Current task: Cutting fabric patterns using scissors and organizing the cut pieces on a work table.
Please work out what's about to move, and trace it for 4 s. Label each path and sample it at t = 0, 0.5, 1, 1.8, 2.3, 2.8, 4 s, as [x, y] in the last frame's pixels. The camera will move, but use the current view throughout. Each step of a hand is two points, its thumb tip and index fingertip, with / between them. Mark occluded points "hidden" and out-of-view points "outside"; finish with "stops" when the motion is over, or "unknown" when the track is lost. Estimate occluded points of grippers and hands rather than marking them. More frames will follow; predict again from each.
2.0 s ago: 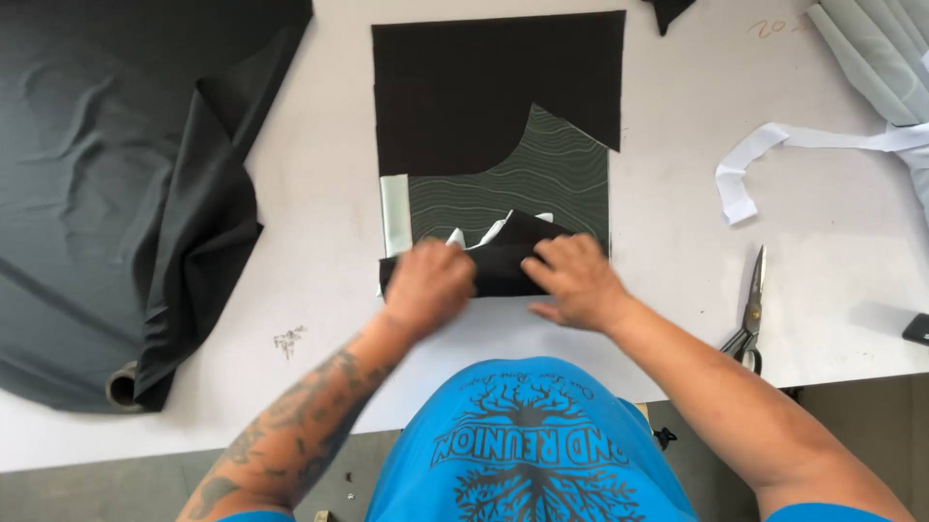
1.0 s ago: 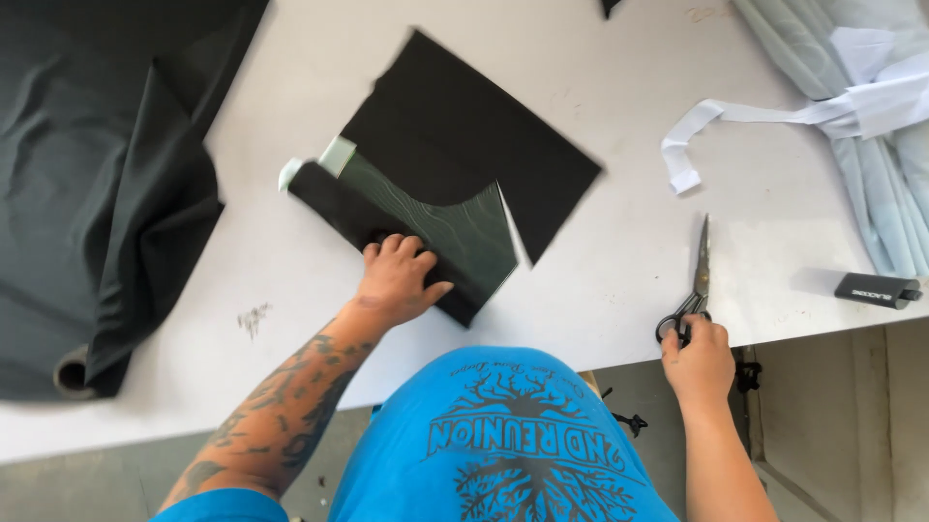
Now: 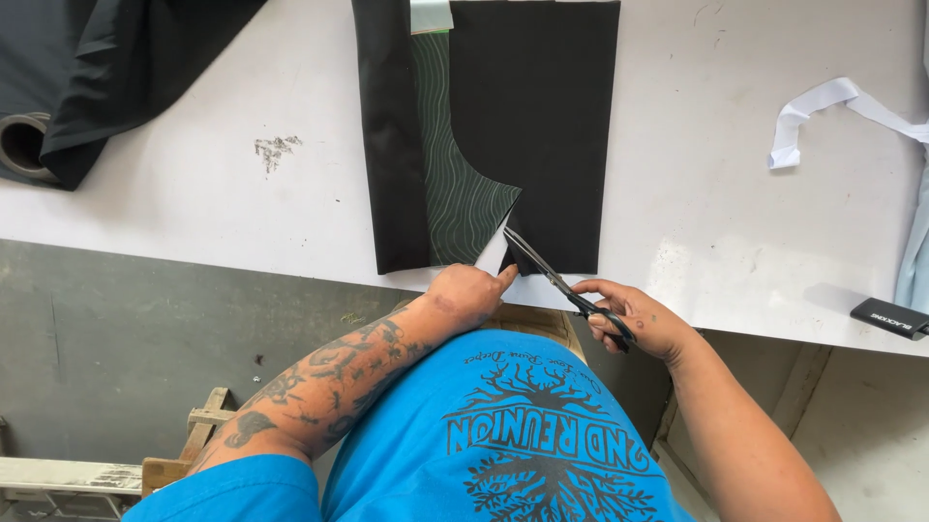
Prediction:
black-handled scissors: [560, 284] [588, 224] [582, 193] [559, 194] [528, 198] [495, 204] [428, 121]
left hand: [498, 302]/[511, 271] [497, 274]/[504, 244] [494, 269]/[489, 233] [328, 148]/[296, 112] stops
right hand: [587, 320]/[572, 294] [617, 267]/[608, 235] [610, 237]/[607, 206] [581, 239]/[590, 213] [544, 251]/[563, 228] [499, 255]/[525, 238] [421, 161]/[450, 178]

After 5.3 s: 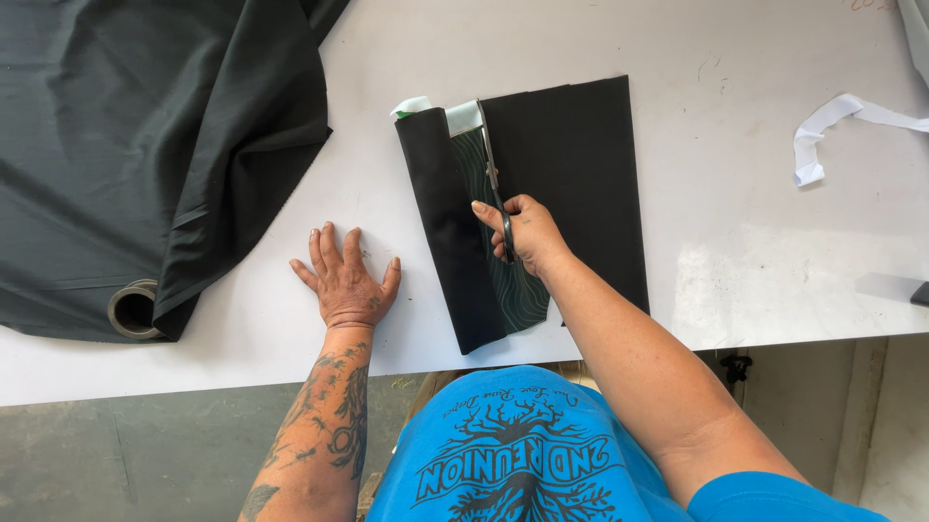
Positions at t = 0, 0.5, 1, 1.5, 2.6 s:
black-handled scissors: [493, 178] [594, 148] outside [822, 243] [830, 266]
rolled green patterned and black fabric pieces: [463, 225] [463, 225] [463, 225] [549, 234] [646, 296]
small black fabric piece: [573, 174] [556, 156] outside hidden hidden
left hand: [395, 261]/[357, 234] [391, 261]/[354, 232] [386, 261]/[352, 231] [558, 266]/[557, 252] [699, 317]/[688, 319]
right hand: [474, 202]/[497, 214] [591, 188]/[613, 161] outside [775, 281]/[797, 264] [681, 342]/[684, 328]

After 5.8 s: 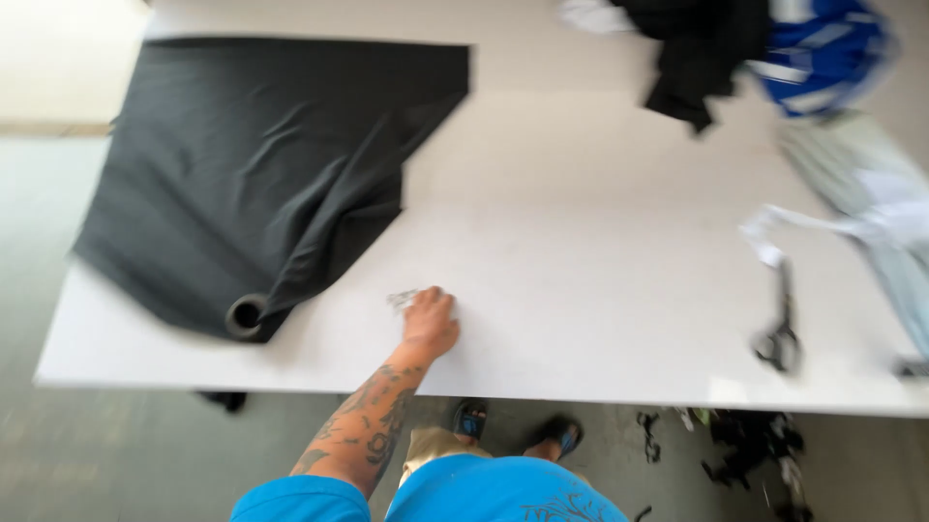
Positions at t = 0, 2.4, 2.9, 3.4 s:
large black fabric sheet: [254, 167] hidden [460, 143] [548, 167]
metal ring weight: [247, 313] [841, 424] [853, 349] outside
right hand: [684, 477]/[708, 456] [816, 425]/[821, 435] [819, 361]/[823, 362] [767, 317]/[777, 283]

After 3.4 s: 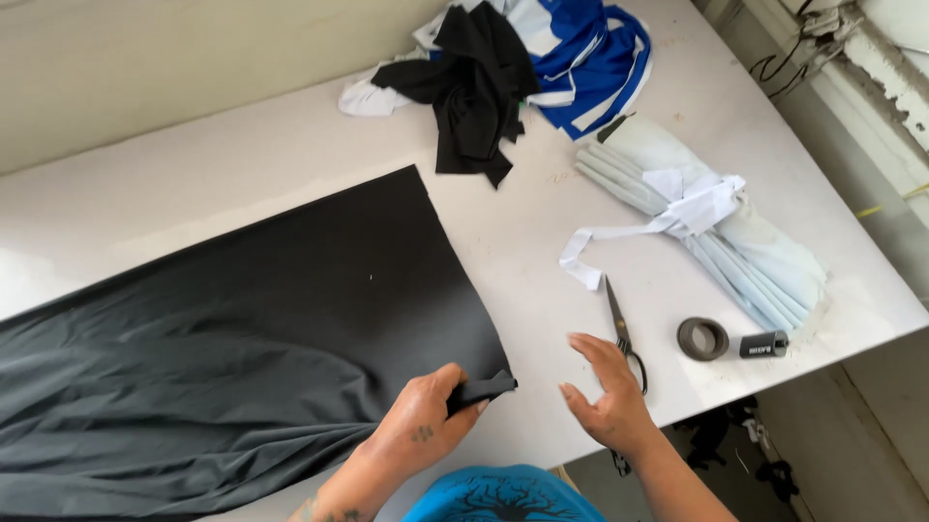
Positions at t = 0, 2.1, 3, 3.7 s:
large black fabric sheet: [232, 355] [235, 319] [51, 426] outside
pile of black, blue and white fabric scraps: [508, 73] hidden [421, 85] [421, 85]
left hand: [482, 404]/[455, 405] [408, 325]/[404, 319] [379, 385]/[377, 395] [250, 447]/[258, 447]

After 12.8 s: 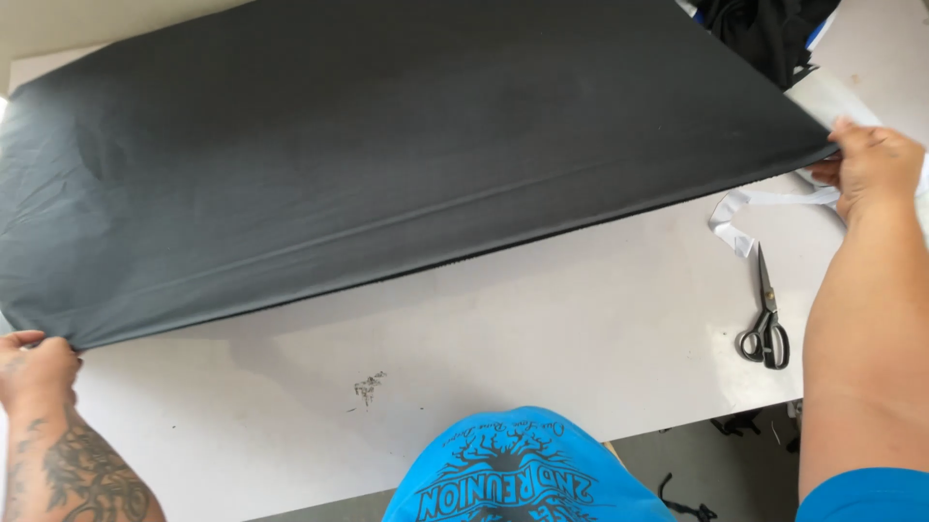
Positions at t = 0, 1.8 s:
large black fabric sheet: [392, 152] [359, 291]
left hand: [63, 352]/[47, 334] [228, 517]/outside
right hand: [841, 116]/[836, 136] [704, 293]/[712, 290]

